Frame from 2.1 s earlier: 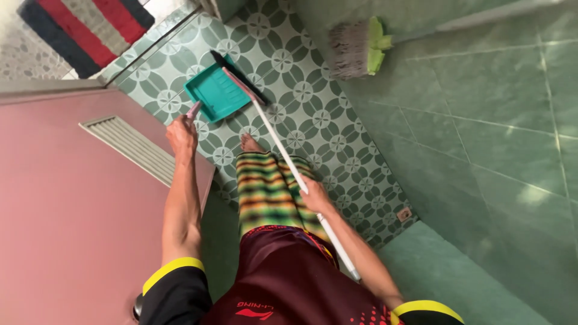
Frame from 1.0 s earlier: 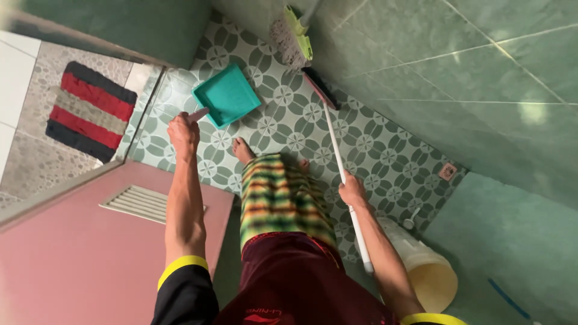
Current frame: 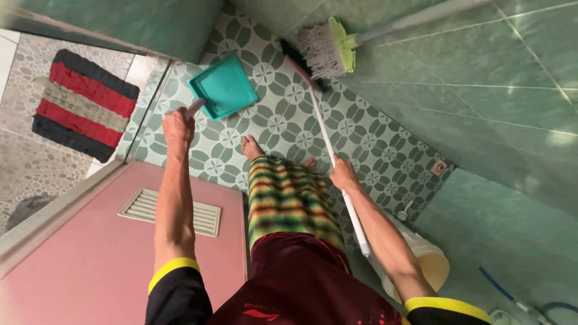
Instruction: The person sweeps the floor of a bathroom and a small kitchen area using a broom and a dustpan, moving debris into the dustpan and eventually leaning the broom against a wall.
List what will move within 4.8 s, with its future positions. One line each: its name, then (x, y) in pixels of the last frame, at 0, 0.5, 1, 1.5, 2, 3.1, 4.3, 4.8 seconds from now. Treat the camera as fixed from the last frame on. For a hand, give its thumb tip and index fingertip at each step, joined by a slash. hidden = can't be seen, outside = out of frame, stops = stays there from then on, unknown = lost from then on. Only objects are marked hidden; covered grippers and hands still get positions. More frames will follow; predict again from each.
teal dustpan with pink handle: (222, 88) (223, 87) (256, 71) (276, 61) (279, 61) (280, 80) (322, 103) (337, 108)
pink broom with white handle: (326, 137) (302, 156) (365, 170) (310, 151) (342, 167) (300, 167) (358, 185) (353, 187)
left hand: (191, 118)/(188, 113) (192, 114)/(200, 94) (235, 82)/(233, 77) (254, 60)/(256, 60) (246, 60)/(250, 52) (239, 83)/(264, 71) (288, 110)/(305, 95) (305, 109)/(324, 100)
right hand: (334, 168)/(332, 152) (318, 202)/(317, 183) (360, 197)/(363, 186) (316, 193)/(318, 178) (337, 194)/(340, 183) (304, 210)/(307, 195) (349, 219)/(355, 205) (353, 229)/(357, 214)

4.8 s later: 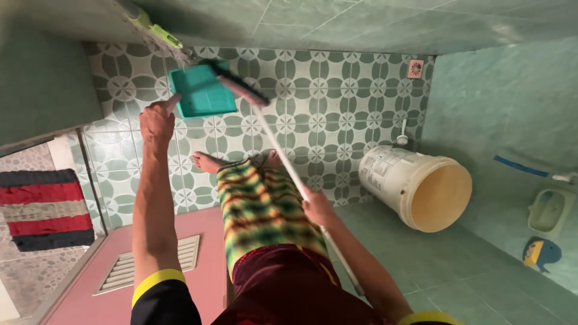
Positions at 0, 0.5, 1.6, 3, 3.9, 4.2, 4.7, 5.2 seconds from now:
teal dustpan with pink handle: (202, 91) (214, 76) (201, 99) (286, 133) (395, 164) (397, 161) (402, 161) (393, 173)
pink broom with white handle: (283, 158) (322, 143) (272, 168) (335, 247) (335, 251) (360, 230) (320, 216) (353, 204)
left hand: (165, 114)/(178, 92) (176, 94)/(188, 76) (169, 128)/(180, 107) (234, 144)/(234, 135) (376, 117)/(377, 115) (401, 109)/(403, 106) (430, 108)/(428, 108) (433, 117)/(430, 116)
right hand: (304, 200)/(301, 182) (328, 176)/(328, 160) (300, 206)/(293, 188) (325, 261)/(332, 253) (319, 259)/(320, 253) (354, 232)/(352, 229) (313, 214)/(311, 213) (350, 198)/(347, 197)

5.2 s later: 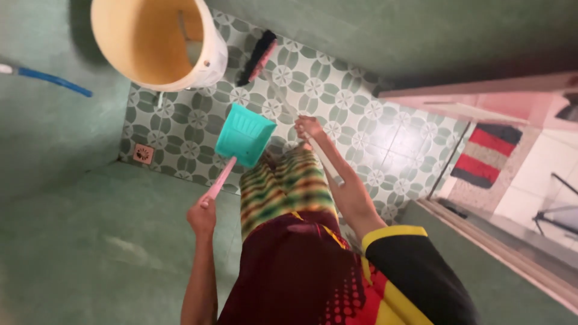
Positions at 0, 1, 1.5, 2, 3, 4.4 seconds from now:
teal dustpan with pink handle: (245, 136) (263, 105) (280, 76) (295, 72) (357, 67) (342, 58)
pink broom with white handle: (291, 108) (359, 134) (350, 131) (338, 145) (395, 190) (331, 145)
left hand: (209, 199)/(208, 195) (217, 154)/(215, 149) (227, 114)/(225, 109) (239, 84)/(241, 78) (329, 65)/(329, 60) (311, 49)/(312, 44)
right hand: (295, 122)/(293, 116) (361, 146)/(357, 146) (347, 147)/(344, 145) (330, 168)/(333, 163) (381, 210)/(386, 205) (311, 186)/(319, 173)

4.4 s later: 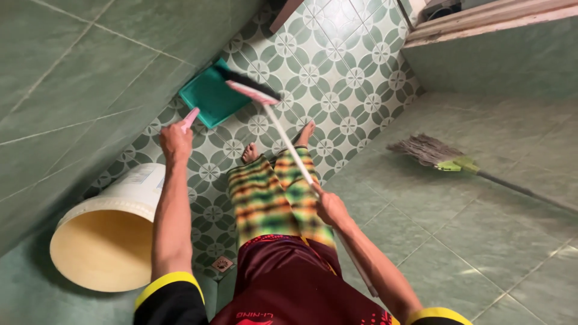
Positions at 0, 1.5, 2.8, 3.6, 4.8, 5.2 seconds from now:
teal dustpan with pink handle: (213, 96) (200, 114) (159, 149) (152, 154) (150, 158) (177, 140)
pink broom with white handle: (294, 155) (284, 160) (268, 157) (275, 135) (235, 185) (313, 155)
left hand: (189, 129)/(185, 123) (175, 158)/(170, 152) (138, 196)/(132, 191) (128, 201)/(123, 197) (138, 198)/(132, 192) (158, 184)/(156, 177)
right hand: (322, 202)/(314, 183) (312, 203)/(306, 185) (284, 175)/(279, 166) (295, 162)/(287, 148) (267, 210)/(254, 195) (332, 191)/(326, 173)

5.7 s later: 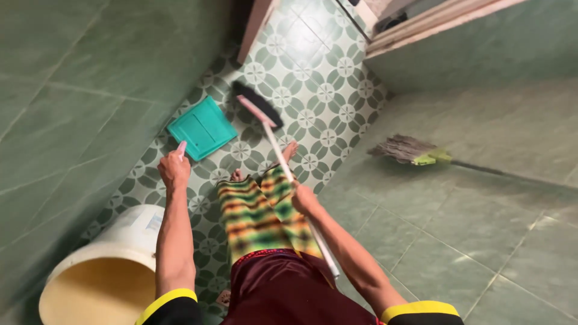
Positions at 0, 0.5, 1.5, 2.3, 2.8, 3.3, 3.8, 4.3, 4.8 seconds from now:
teal dustpan with pink handle: (201, 129) (230, 115) (306, 56) (325, 36) (335, 17) outside outside (373, 3) outside
pink broom with white handle: (284, 165) (335, 143) (372, 113) (379, 101) (363, 87) (391, 69) (379, 84) (371, 89) (412, 65)
left hand: (182, 155)/(182, 146) (210, 136)/(210, 133) (290, 83)/(286, 80) (307, 48)/(304, 45) (319, 22)/(317, 20) outside outside outside outside
right hand: (296, 195)/(291, 181) (347, 181)/(343, 166) (383, 151)/(380, 134) (387, 140)/(385, 122) (369, 114)/(368, 99) (390, 90)/(390, 81) (381, 122)/(382, 108) (368, 116)/(371, 107) (408, 107)/(411, 93)

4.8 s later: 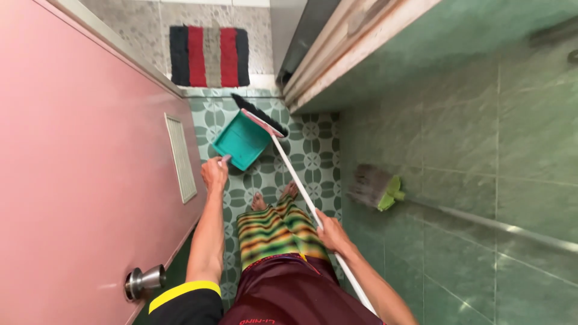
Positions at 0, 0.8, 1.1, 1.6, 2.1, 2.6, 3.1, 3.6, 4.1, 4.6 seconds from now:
teal dustpan with pink handle: (241, 141) (208, 92) (189, 46) outside outside outside outside outside outside outside
pink broom with white handle: (300, 185) (270, 75) (242, 13) outside outside outside outside outside outside outside
left hand: (223, 159)/(221, 156) (191, 112)/(190, 111) (176, 63)/(176, 64) (143, 5)/(140, 9) outside outside outside outside outside outside
right hand: (320, 228)/(316, 207) (296, 103)/(287, 102) (249, 23)/(248, 29) outside outside outside outside outside outside outside

